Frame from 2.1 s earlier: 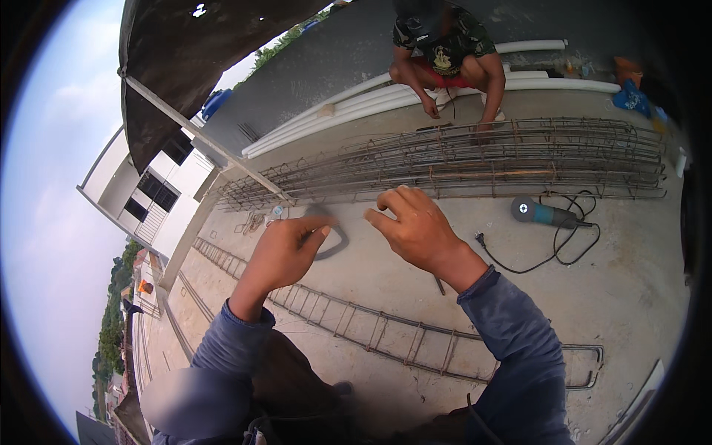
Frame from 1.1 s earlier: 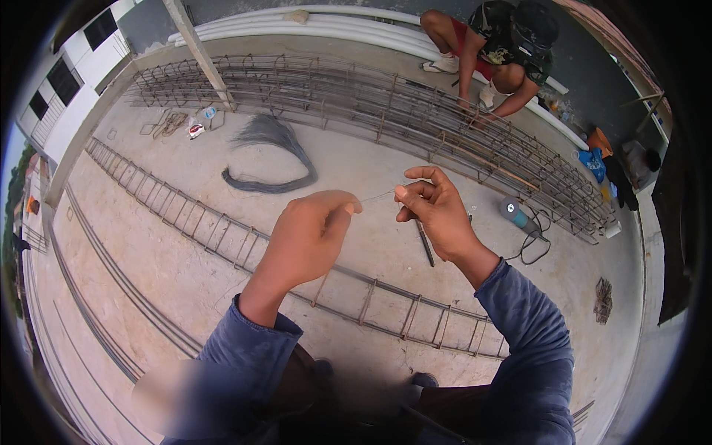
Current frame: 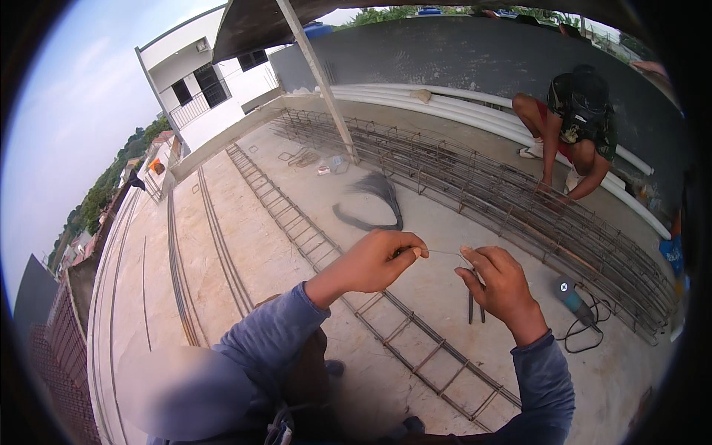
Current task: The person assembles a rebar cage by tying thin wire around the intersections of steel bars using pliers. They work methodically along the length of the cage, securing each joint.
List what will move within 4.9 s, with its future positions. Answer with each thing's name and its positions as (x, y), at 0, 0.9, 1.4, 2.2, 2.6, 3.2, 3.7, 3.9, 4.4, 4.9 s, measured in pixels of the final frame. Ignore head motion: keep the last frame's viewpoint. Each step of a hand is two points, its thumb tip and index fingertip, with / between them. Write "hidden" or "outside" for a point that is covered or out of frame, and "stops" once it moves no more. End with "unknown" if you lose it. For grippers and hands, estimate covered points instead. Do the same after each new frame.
thin tie wire: (445, 253) (496, 228) (511, 261) (416, 263) (369, 300) (391, 287) (340, 322) (407, 287) (332, 330) (423, 313)
left hand: (417, 253)/(424, 252) (398, 259)/(406, 274) (418, 298)/(425, 291) (342, 186)/(334, 193) (308, 194)/(300, 201) (314, 197)/(303, 204) (299, 202)/(289, 209) (302, 198)/(292, 205) (285, 196)/(275, 204) (281, 189)/(271, 197)
right hand: (467, 268)/(470, 253) (593, 216)/(591, 200) (619, 225)/(617, 206) (515, 328)/(515, 328) (467, 358)/(469, 360) (485, 356)/(482, 359) (456, 405)/(449, 415) (495, 363)/(489, 365) (462, 423)/(456, 427) (515, 372)/(511, 373)

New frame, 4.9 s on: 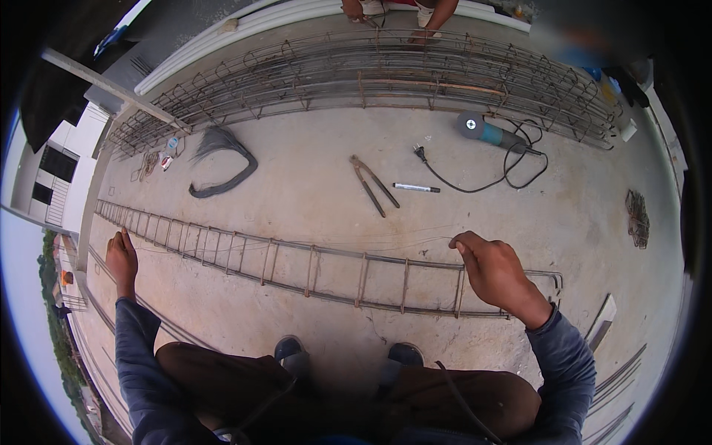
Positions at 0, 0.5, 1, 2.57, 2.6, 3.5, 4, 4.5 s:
thin tie wire: (311, 254) (317, 245) (321, 238) (283, 248) (283, 250) hidden hidden hidden
left hand: (121, 229)/(122, 242) (126, 219)/(126, 229) (132, 229)/(133, 239) (137, 242)/(138, 257) (140, 245)/(138, 255) (352, 313)/(361, 313) (329, 304)/(337, 300) (358, 312)/(365, 308)
right hand: (467, 262)/(463, 262) (452, 339)/(441, 338) (455, 277)/(444, 276) (424, 287)/(421, 289) (424, 282)/(423, 283) (440, 267)/(444, 256) (407, 274)/(405, 258) (411, 272)/(412, 256)

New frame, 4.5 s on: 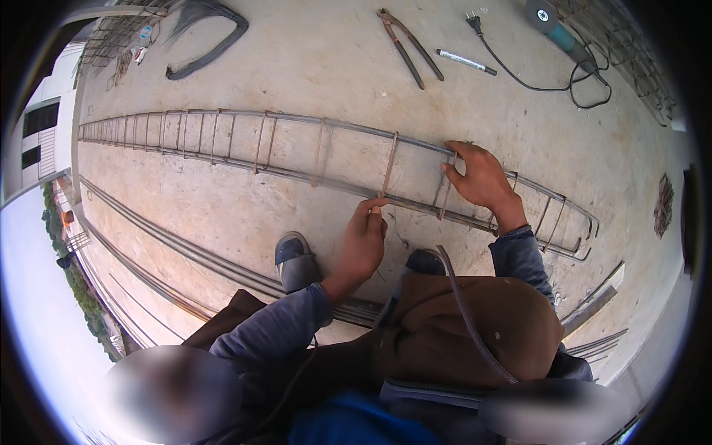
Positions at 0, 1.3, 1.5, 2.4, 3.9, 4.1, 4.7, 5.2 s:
thin tie wire: hidden hidden hidden hidden (338, 92) (355, 75) (356, 86) (395, 24)
left hand: (377, 208)/(386, 203) (446, 160)/(446, 161) (453, 156)/(450, 163) (454, 153)/(444, 170) (436, 147)/(429, 146) (451, 145)/(450, 147) (437, 145)/(432, 141) (450, 149)/(446, 147)
right hand: (450, 167)/(451, 146) (464, 147)/(468, 148) (467, 165)/(465, 163) (459, 163)/(456, 161) (443, 169)/(444, 154) (442, 172)/(445, 158) (444, 175)/(451, 168) (443, 174)/(450, 164)

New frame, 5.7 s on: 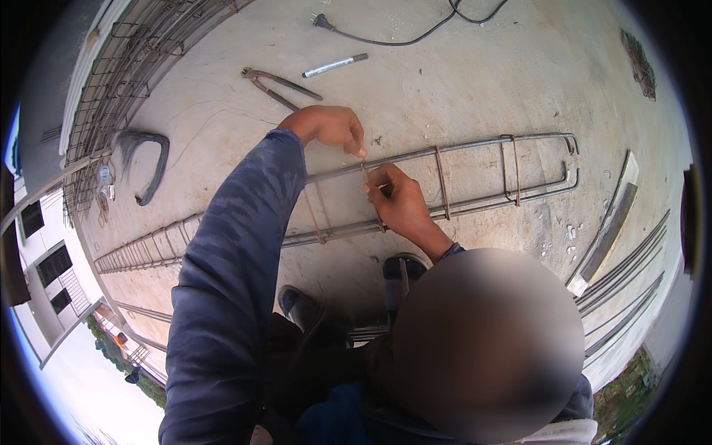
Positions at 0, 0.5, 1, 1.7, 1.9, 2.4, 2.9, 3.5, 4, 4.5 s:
thin tie wire: (217, 113) (180, 168) (167, 108) hidden hidden hidden hidden hidden hidden (374, 29)
rusty pincer pliers: (278, 87) (273, 86) (405, 93) (383, 124) (378, 126) (390, 117) (395, 103) (363, 121) (378, 108) hidden
left hand: (361, 159)/(351, 152) (312, 180)/(313, 178) (254, 122)/(265, 118) (278, 80)/(284, 66) (291, 88)/(298, 76) (404, 140)/(392, 98) (433, 127)/(407, 116) (378, 102)/(384, 99) (395, 115)/(393, 112) (415, 156)/(426, 139)
right hand: (369, 187)/(374, 182) (285, 107)/(290, 89) (432, 118)/(449, 121) (399, 103)/(401, 92) (391, 101)/(387, 92) (407, 104)/(409, 79) (406, 81)/(394, 72) (347, 89)/(333, 87) (392, 84)/(386, 76) (381, 131)/(368, 116)

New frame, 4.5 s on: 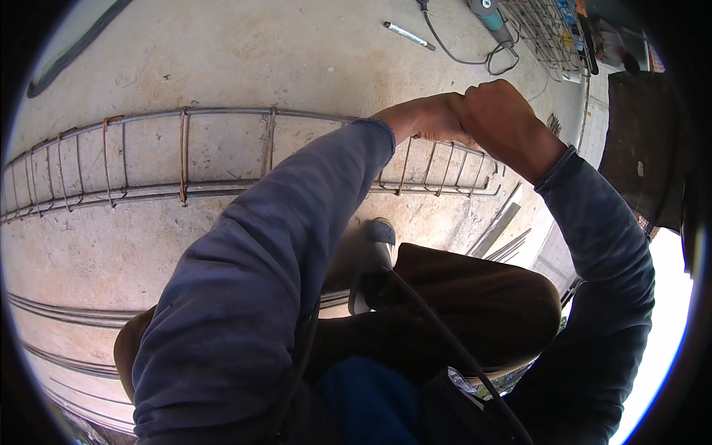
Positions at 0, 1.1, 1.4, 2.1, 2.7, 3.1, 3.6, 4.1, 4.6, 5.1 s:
thin tie wire: (540, 91) (576, 120) (584, 128) hidden hidden hidden (393, 209) (374, 208) (380, 191) (382, 194)
rusty pincer pliers: hidden (479, 111) (450, 125) (446, 124) (482, 149) (444, 176) (367, 207) (305, 235) (307, 241) (307, 241)
left hand: (476, 149)/(471, 138) (487, 133)/(471, 117) (484, 127)/(473, 114) (487, 141)/(473, 131) (507, 210)/(521, 195) (436, 199)/(420, 191) (383, 218)/(358, 214) (357, 239)/(347, 217) (365, 187)/(368, 189) (366, 190)/(365, 189)
right hand: (476, 124)/(471, 109) (504, 113)/(497, 102) (495, 113)/(493, 106) (505, 141)/(511, 130) (476, 201)/(480, 182) (439, 200)/(431, 202) (409, 232)/(402, 239) (396, 238)/(384, 250) (407, 198)/(407, 183) (406, 191)/(404, 187)

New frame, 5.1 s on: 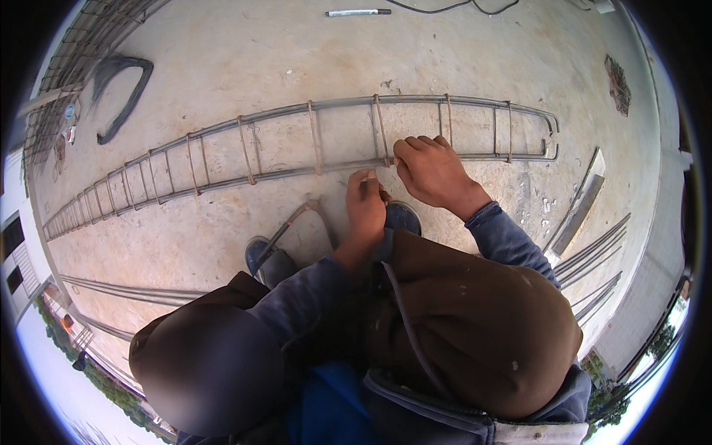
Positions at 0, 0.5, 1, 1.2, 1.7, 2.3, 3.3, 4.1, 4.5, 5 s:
left hand: (372, 172)/(375, 173) (377, 173)/(378, 171) (380, 173)/(379, 171) (383, 170)/(377, 169) (386, 172)/(381, 169) (391, 169)/(382, 164) (386, 177)/(380, 164) (347, 196)/(339, 185) (327, 217)/(302, 194) (348, 217)/(324, 209)
right hand: (400, 162)/(400, 159) (395, 189)/(392, 197) (395, 174)/(392, 177) (390, 167)/(387, 166) (393, 180)/(382, 174) (393, 151)/(396, 145) (403, 185)/(405, 185) (391, 175)/(382, 190) (396, 185)/(404, 187) (323, 253)/(317, 233)

